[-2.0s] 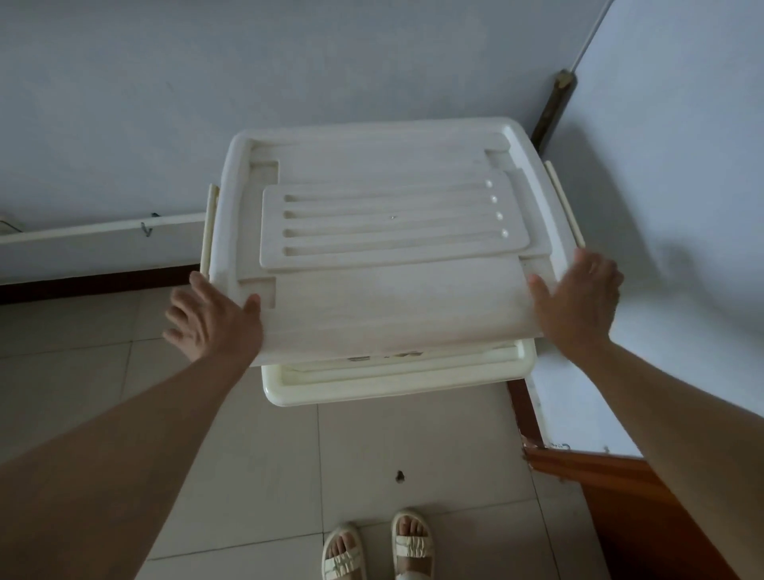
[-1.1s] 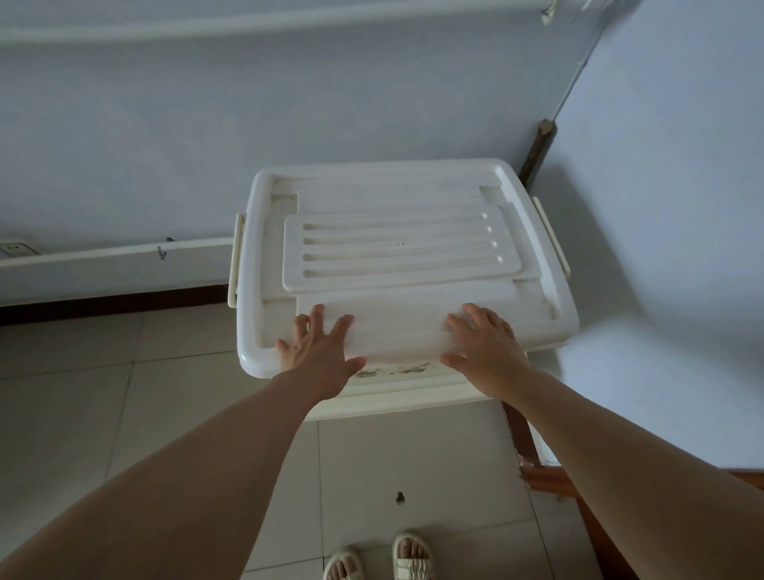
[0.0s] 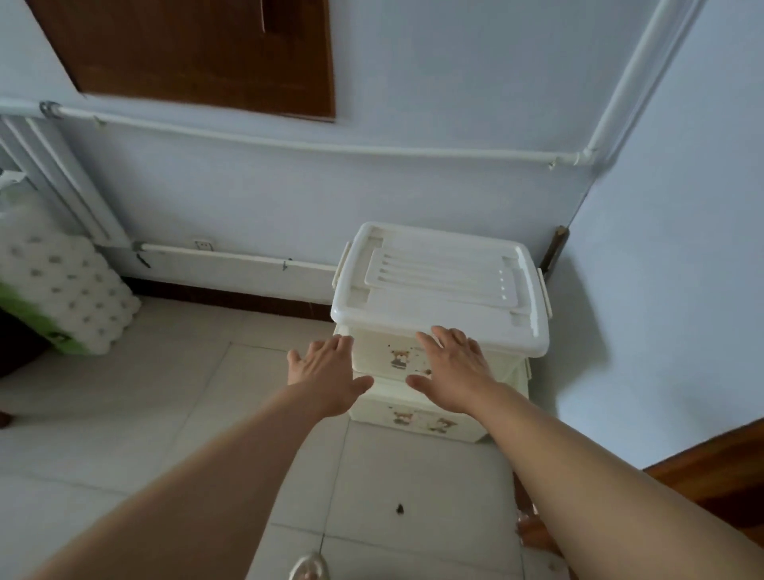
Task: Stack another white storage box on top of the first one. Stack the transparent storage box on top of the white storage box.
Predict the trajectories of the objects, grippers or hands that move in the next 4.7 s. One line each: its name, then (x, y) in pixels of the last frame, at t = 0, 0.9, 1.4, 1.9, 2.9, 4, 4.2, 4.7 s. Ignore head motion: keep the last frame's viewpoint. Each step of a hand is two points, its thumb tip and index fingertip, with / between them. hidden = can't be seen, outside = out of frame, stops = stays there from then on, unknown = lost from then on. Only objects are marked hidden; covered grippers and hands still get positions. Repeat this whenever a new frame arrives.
transparent storage box with green handle: hidden hidden outside outside outside outside outside (400, 391)
left hand: (374, 371)/(352, 338) outside outside outside outside outside outside (326, 367)/(315, 366)
right hand: (405, 373)/(418, 328) outside outside outside outside outside (221, 559)/(245, 551) (465, 369)/(473, 376)

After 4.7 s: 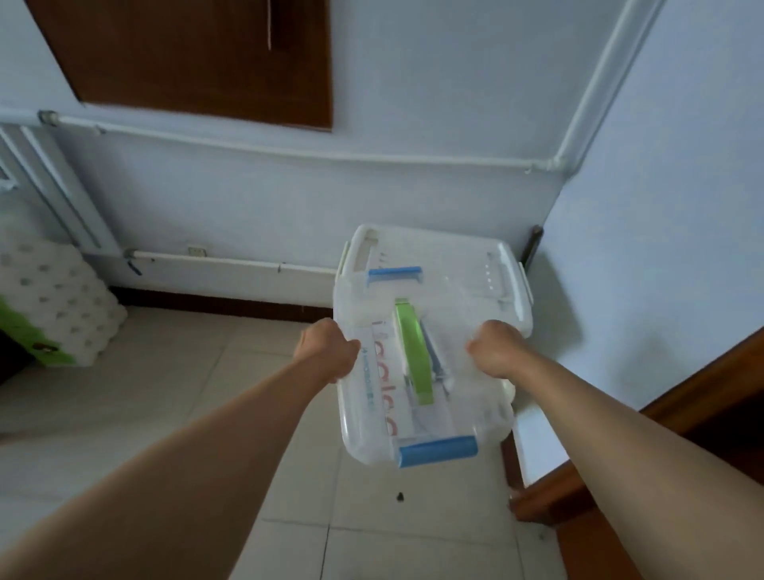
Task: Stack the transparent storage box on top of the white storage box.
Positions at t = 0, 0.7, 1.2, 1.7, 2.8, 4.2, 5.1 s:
transparent storage box with green handle: (418, 361) (497, 255) (497, 252) (490, 251) (496, 238) (494, 240) (493, 247)
left hand: (357, 341)/(344, 344) (461, 228)/(447, 232) (467, 230)/(453, 229) (459, 232)/(448, 231) (436, 239)/(413, 231) (451, 270)/(459, 245) (446, 275)/(423, 244)
right hand: (472, 339)/(478, 346) (541, 241)/(544, 251) (533, 241)/(536, 249) (524, 238)/(527, 245) (509, 234)/(520, 222) (500, 271)/(496, 257) (473, 278)/(476, 249)

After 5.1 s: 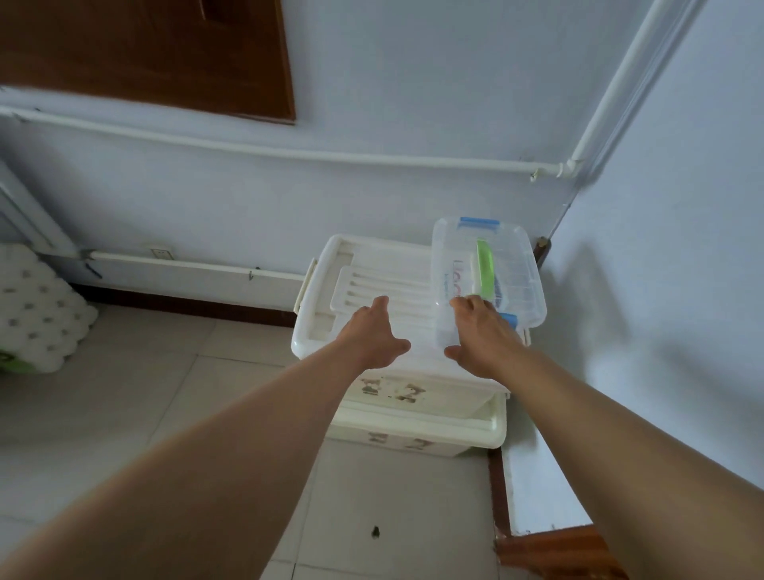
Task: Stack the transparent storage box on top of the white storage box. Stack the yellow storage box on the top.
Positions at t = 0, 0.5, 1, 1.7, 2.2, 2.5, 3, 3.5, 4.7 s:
left hand: (406, 342)/(382, 292) (209, 471)/(171, 420) outside unknown
right hand: (444, 344)/(452, 301) (272, 454)/(278, 394) outside unknown

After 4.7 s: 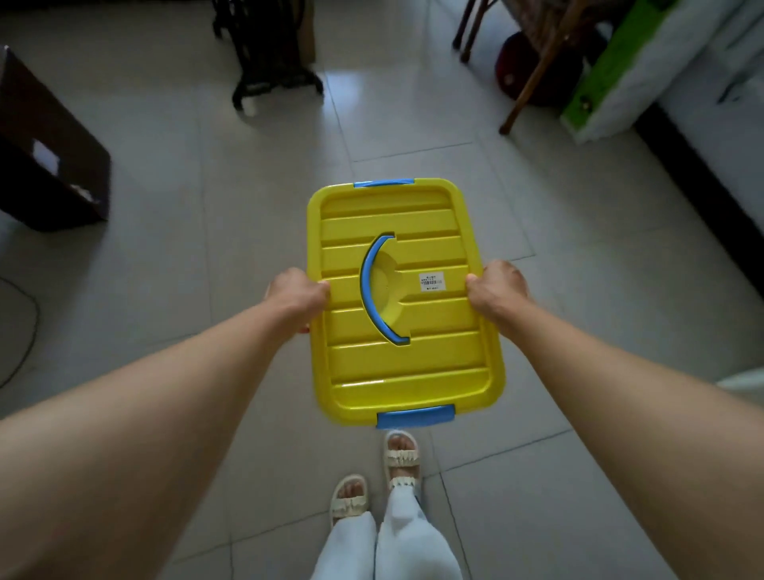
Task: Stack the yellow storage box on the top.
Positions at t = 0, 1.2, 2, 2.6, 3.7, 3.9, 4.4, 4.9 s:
yellow-lidded storage box with blue handle: (401, 294) outside outside outside outside outside outside outside
left hand: (329, 277)/(317, 290) outside outside outside outside outside outside outside
right hand: (471, 269)/(483, 275) outside outside outside outside outside outside outside

